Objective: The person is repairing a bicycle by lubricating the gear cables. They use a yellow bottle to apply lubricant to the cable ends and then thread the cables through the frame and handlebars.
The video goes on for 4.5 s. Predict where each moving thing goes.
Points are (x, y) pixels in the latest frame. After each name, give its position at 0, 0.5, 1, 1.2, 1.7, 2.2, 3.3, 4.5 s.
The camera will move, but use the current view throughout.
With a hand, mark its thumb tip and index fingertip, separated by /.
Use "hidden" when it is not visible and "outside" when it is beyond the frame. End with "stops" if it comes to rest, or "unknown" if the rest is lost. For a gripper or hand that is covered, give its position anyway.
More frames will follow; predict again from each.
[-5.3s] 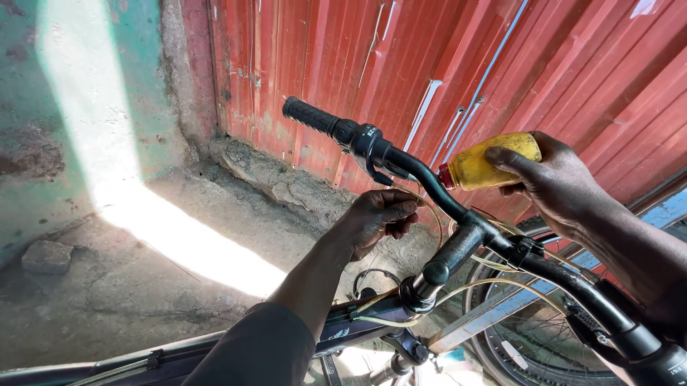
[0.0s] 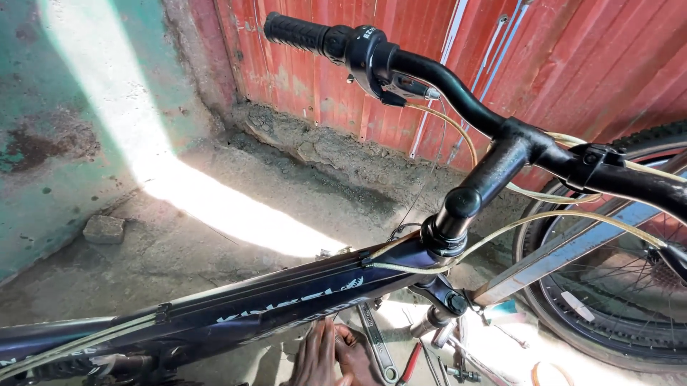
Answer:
thin steel gear cable: (416, 198) (407, 200) (408, 205) (403, 217) (325, 343) (333, 348) outside outside
left hand: (351, 375)/(330, 322) (377, 295)/(351, 307) (328, 326)/(323, 326) (327, 332)/(326, 326) (328, 352)/(319, 352) outside/(324, 375) outside outside

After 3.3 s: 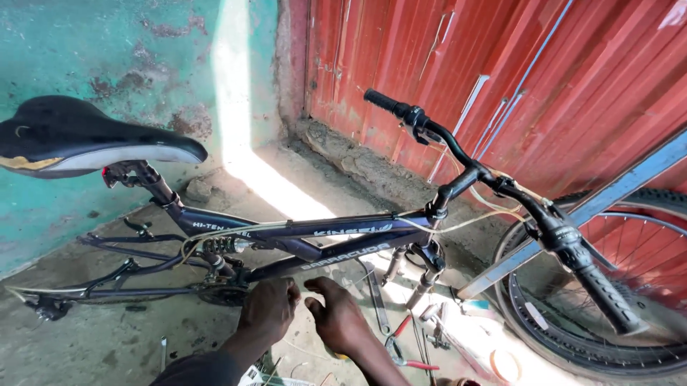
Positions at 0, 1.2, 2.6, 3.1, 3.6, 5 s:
tan cable housing piece: hidden outside outside outside (185, 358) (145, 208)
thin steel gear cable: (302, 296) (268, 286) (302, 298) (296, 269) (275, 264) (276, 263)
left hand: (294, 299)/(292, 303) (246, 285)/(249, 289) (248, 264)/(249, 275) outside (231, 358)/(222, 365) (183, 233)/(202, 241)
right hand: (312, 302)/(310, 286) (281, 293)/(280, 287) (294, 270)/(289, 272) (298, 266)/(290, 267) (288, 275)/(282, 273) (290, 283)/(292, 282)

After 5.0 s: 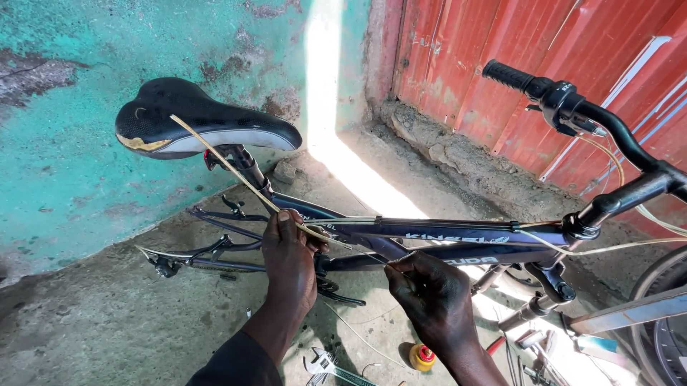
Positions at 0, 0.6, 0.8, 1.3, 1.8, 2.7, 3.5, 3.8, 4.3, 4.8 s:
tan cable housing piece: (253, 188) (258, 189) (254, 185) (263, 191) (240, 216) (261, 215) (268, 210) (264, 218) (290, 223) (306, 255)
thin steel gear cable: (372, 255) (372, 258) (371, 260) (368, 269) (358, 280) (358, 289) (356, 290) (360, 289) (362, 302) (376, 302)
left hand: (281, 213)/(299, 223) (285, 214)/(303, 224) (286, 212)/(304, 223) (297, 216)/(313, 224) (280, 224)/(299, 245) (298, 232)/(314, 247) (309, 243)/(322, 244) (296, 237)/(309, 242) (319, 245)/(337, 251) (286, 198)/(295, 204)
right hand: (387, 279)/(389, 279) (386, 279)/(389, 280) (385, 279)/(387, 283) (380, 278)/(376, 288) (364, 286)/(365, 298) (369, 296)/(361, 305) (368, 298)/(364, 318) (377, 296)/(371, 319) (370, 305)/(368, 324) (391, 303)/(389, 326)

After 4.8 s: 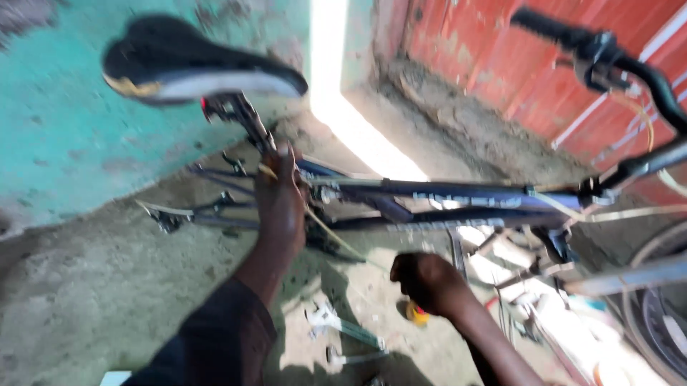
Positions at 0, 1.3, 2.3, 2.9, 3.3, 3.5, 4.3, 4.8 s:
tan cable housing piece: (311, 214) (377, 200) (382, 203) (376, 201) (378, 208) (383, 218) (384, 215) (368, 224)
thin steel gear cable: (379, 266) (385, 301) (385, 301) (354, 286) (412, 272) (416, 270) hidden hidden
left hand: (288, 154)/(298, 162) (378, 206)/(388, 212) (381, 210)/(391, 207) (374, 208)/(385, 216) (374, 213)/(385, 224) (375, 221)/(388, 231) (372, 221)/(380, 216) (363, 233)/(376, 218)
right hand: (397, 266)/(393, 289) (384, 345)/(385, 340) (401, 340)/(404, 340) (364, 294)/(366, 287) (419, 234)/(429, 231) (425, 233)/(434, 227) (381, 342)/(380, 341) (372, 298)/(369, 287)

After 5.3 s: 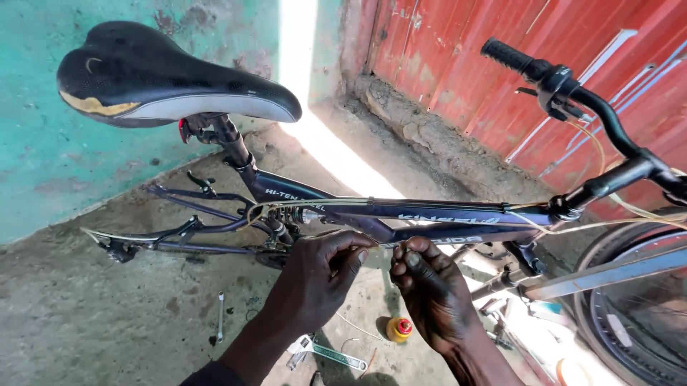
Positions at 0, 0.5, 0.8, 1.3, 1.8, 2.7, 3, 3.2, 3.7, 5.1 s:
tan cable housing piece: (374, 246) (381, 251) (380, 250) (379, 253) (379, 253) (383, 257) (382, 258) (392, 270) (436, 304) (422, 290)
thin steel gear cable: (389, 246) (391, 253) (390, 251) (390, 253) (391, 253) (393, 256) (394, 255) (404, 271) hidden hidden
left hand: (359, 259)/(376, 247) (371, 264)/(385, 250) (371, 262)/(383, 248) (368, 266)/(384, 250) (369, 267)/(382, 253) (375, 267)/(376, 272) (373, 264)/(378, 267) (384, 273)/(388, 274) (415, 323)/(423, 315) (414, 301)/(416, 305)
right hand: (410, 258)/(409, 247) (396, 262)/(395, 249) (396, 262)/(396, 248) (395, 263)/(395, 253) (397, 262)/(395, 252) (399, 266)/(398, 258) (399, 267)/(397, 257) (418, 250)/(399, 234) (481, 219)/(389, 267) (490, 220)/(394, 232)

